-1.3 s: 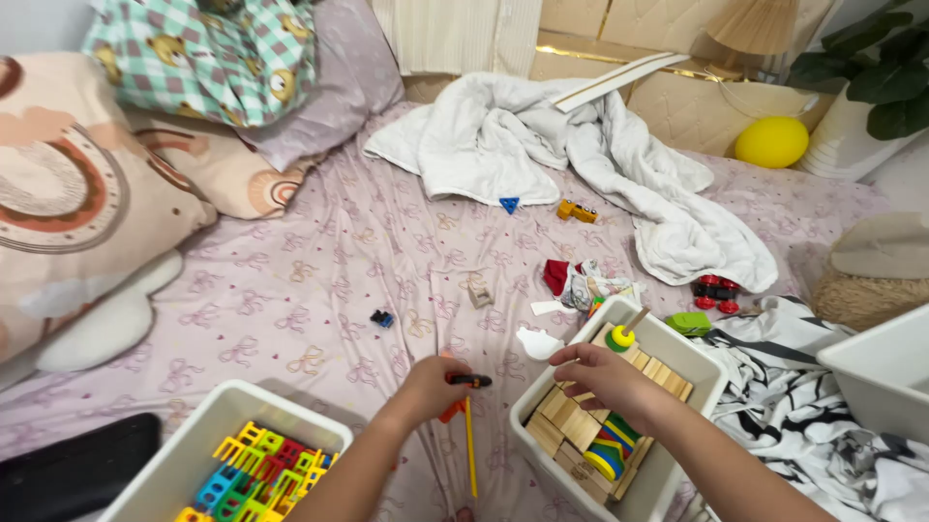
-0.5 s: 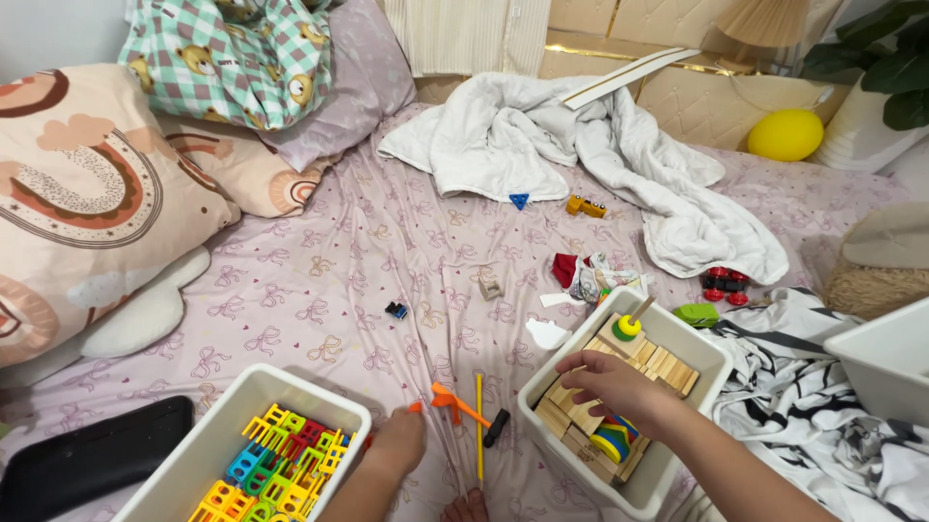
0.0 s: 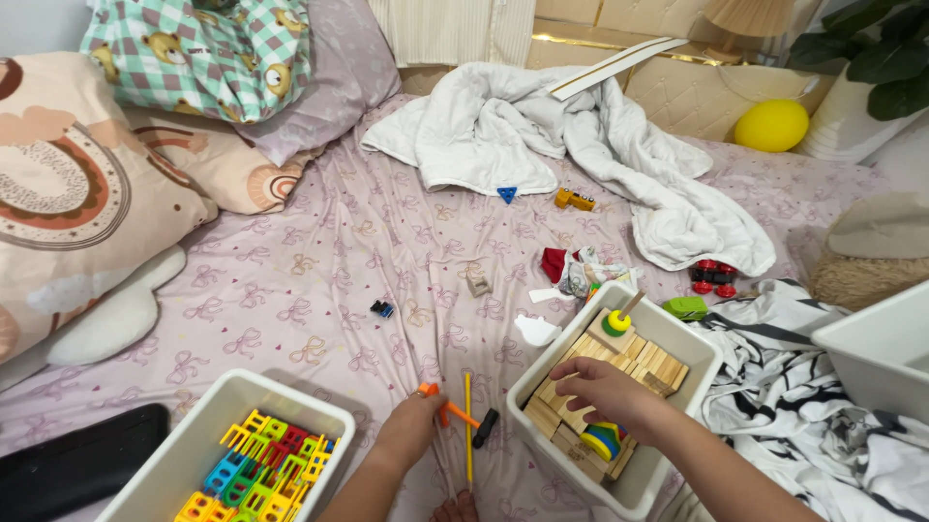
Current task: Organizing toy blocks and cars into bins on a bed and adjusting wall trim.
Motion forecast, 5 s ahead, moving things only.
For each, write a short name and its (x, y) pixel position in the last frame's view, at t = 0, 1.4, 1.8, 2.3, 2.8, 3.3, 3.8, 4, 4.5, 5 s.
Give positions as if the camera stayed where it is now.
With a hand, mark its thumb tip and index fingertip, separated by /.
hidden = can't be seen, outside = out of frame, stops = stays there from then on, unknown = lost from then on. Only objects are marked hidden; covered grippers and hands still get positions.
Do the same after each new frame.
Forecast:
orange toy hammer with black head: (467, 419) (467, 419) (467, 419) (467, 419) (467, 419) (467, 419) (467, 419) (466, 412) (440, 360) (249, 430)
bunch of orange plastic toy pieces: (434, 400) (477, 354) (405, 342) (185, 509) outside outside stops
left hand: (429, 419)/(443, 406) (478, 369)/(477, 370) (416, 329)/(413, 291) (231, 453)/(245, 435) outside (218, 455)/(229, 451) (425, 392)/(432, 390) (446, 412)/(456, 397) (423, 373)/(424, 365) (262, 450)/(255, 429)
right hand: (561, 386)/(554, 384) (617, 368)/(609, 363) (549, 327)/(539, 322) (334, 432)/(329, 415) (395, 443)/(390, 427) (423, 411)/(407, 404) (509, 400)/(488, 396) (522, 403)/(502, 398) (504, 411)/(487, 400) (433, 415)/(419, 404)

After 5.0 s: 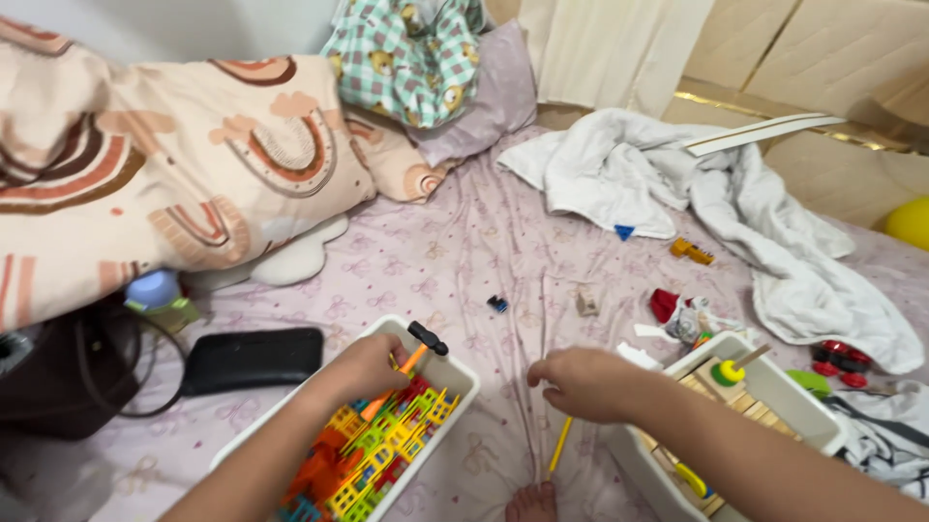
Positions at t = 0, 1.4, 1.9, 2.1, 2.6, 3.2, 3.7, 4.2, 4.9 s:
orange toy hammer with black head: (411, 361) (359, 472) (359, 472) (359, 472) (359, 472) (359, 472) hidden hidden hidden
yellow stick: (560, 442) (560, 442) (566, 423) (530, 396) (384, 454) hidden hidden hidden hidden
left hand: (402, 385)/(398, 368) (540, 412)/(532, 408) (565, 427)/(561, 417) (531, 409)/(526, 398) (359, 489)/(369, 469) (444, 371)/(436, 360) (505, 332)/(507, 314) (513, 304)/(508, 297) (548, 307)/(541, 303)
right hand: (551, 395)/(536, 385) (567, 383)/(554, 375) (567, 392)/(555, 381) (557, 377)/(545, 367) (530, 361)/(519, 353) (619, 300)/(600, 295) (691, 302)/(677, 298) (730, 340)/(719, 336) (842, 414)/(826, 409)

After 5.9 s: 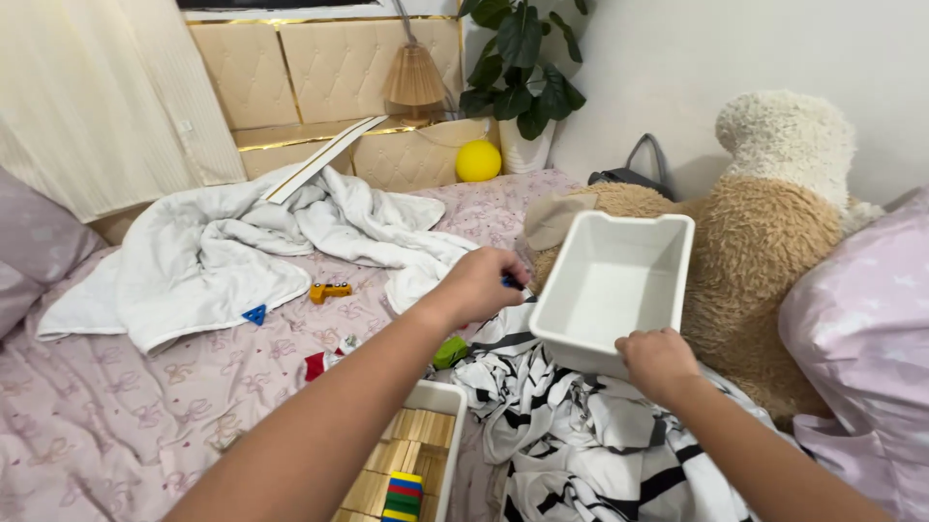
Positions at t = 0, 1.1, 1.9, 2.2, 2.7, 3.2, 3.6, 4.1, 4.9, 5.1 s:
small blue and black toy car: (511, 281) hidden outside outside hidden hidden hidden hidden hidden hidden
white plastic bin: (615, 287) (259, 283) (60, 478) (13, 494) stops
flat white plastic cutout: (300, 465) (300, 465) (300, 465) (300, 465) (300, 465) (282, 470) (241, 448) (400, 501) outside outside
left hand: (519, 303)/(521, 285) (225, 303)/(226, 300) outside (135, 413)/(134, 394) (207, 412)/(212, 404) (195, 411)/(202, 402) (213, 398)/(218, 389) (274, 411)/(280, 402) (280, 415)/(289, 406) (283, 413)/(289, 413)
right hand: (636, 362)/(631, 360) (340, 369)/(332, 361) (306, 399)/(294, 402) (342, 430)/(331, 439) (371, 443)/(361, 447) (320, 493)/(320, 454) (272, 473)/(280, 440) (415, 503)/(422, 498) (417, 488)/(407, 491) (385, 392)/(379, 394)

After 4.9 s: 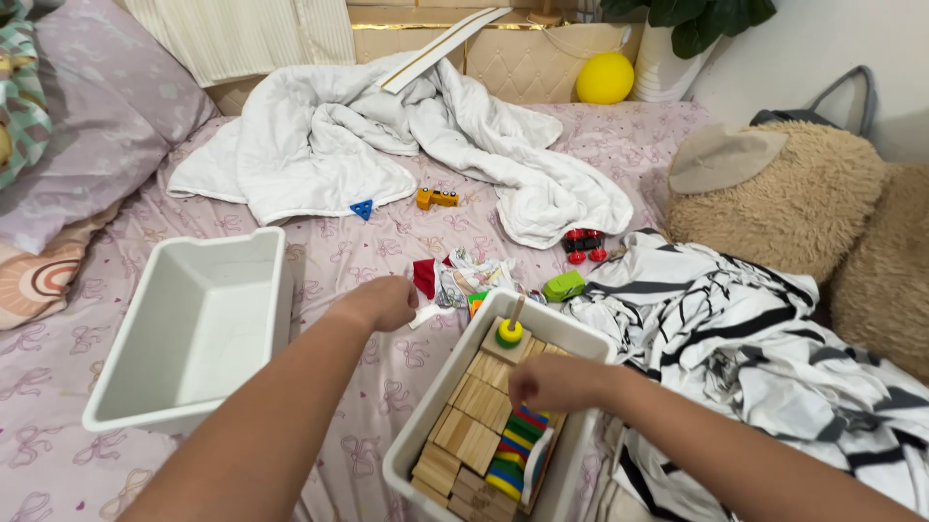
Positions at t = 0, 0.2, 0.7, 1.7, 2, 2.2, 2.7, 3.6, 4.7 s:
Rubik's cube: (478, 303) (478, 303) (478, 303) (372, 217) (216, 272) outside outside outside hidden
left hand: (407, 313)/(412, 306) (406, 311)/(409, 312) (390, 296)/(397, 290) (357, 145)/(392, 199) (197, 168)/(261, 236) outside/(121, 328) outside outside (396, 369)/(393, 366)
right hand: (540, 413)/(527, 413) (514, 313)/(507, 313) (466, 318)/(471, 299) (395, 179)/(379, 198) (261, 201)/(270, 227) (88, 338)/(139, 346) outside outside (580, 257)/(566, 253)

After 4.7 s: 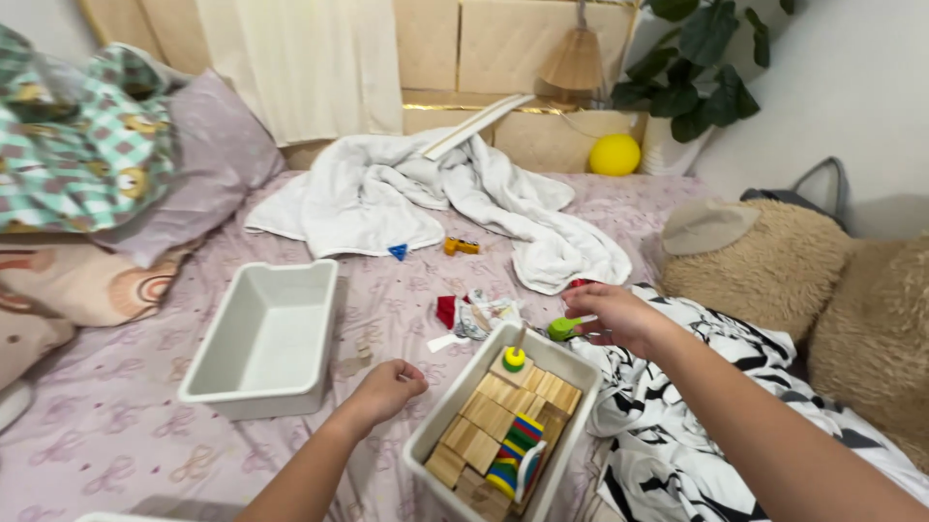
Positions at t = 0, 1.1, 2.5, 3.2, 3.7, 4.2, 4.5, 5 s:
green toy car: (563, 329) (557, 333) (278, 308) (305, 360) (332, 337) (332, 337) (332, 337) hidden
patterned white cloth with red trim: (479, 313) (479, 313) (479, 313) (479, 313) (490, 324) (561, 252) (722, 240) outside
left hand: (423, 383)/(420, 382) (441, 323)/(439, 323) (295, 332)/(283, 322) (315, 387)/(299, 391) (352, 298)/(349, 284) (506, 232)/(501, 223) (770, 209)/(728, 139) outside
right hand: (573, 302)/(563, 299) (566, 341)/(553, 323) (315, 319)/(298, 298) (478, 303)/(477, 299) (531, 338)/(543, 341) (606, 179)/(600, 189) (785, 130)/(760, 141) outside

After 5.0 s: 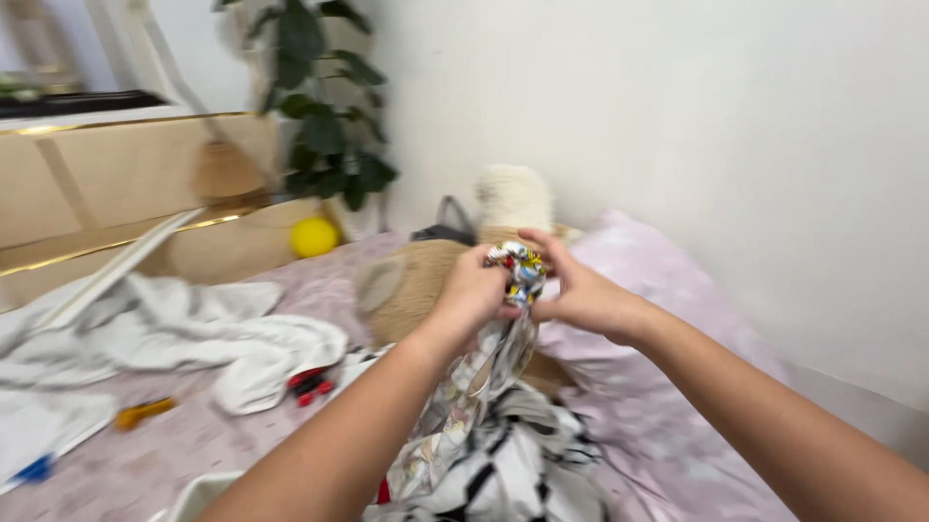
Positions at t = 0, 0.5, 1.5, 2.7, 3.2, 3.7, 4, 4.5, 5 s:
patterned white cloth with red trim: (479, 362) (726, 349) outside outside outside outside hidden hidden hidden
left hand: (511, 272)/(523, 255) (629, 246)/(642, 236) outside/(875, 493) outside (762, 501)/(754, 491) (486, 402)/(484, 396) (320, 385)/(322, 381) (141, 438)/(145, 434) (205, 473)/(205, 484)
right hand: (534, 316)/(518, 237) (742, 382)/(718, 361) outside/(856, 492) outside outside outside (567, 513)/(563, 498) (356, 427)/(356, 421) (304, 419)/(304, 406)

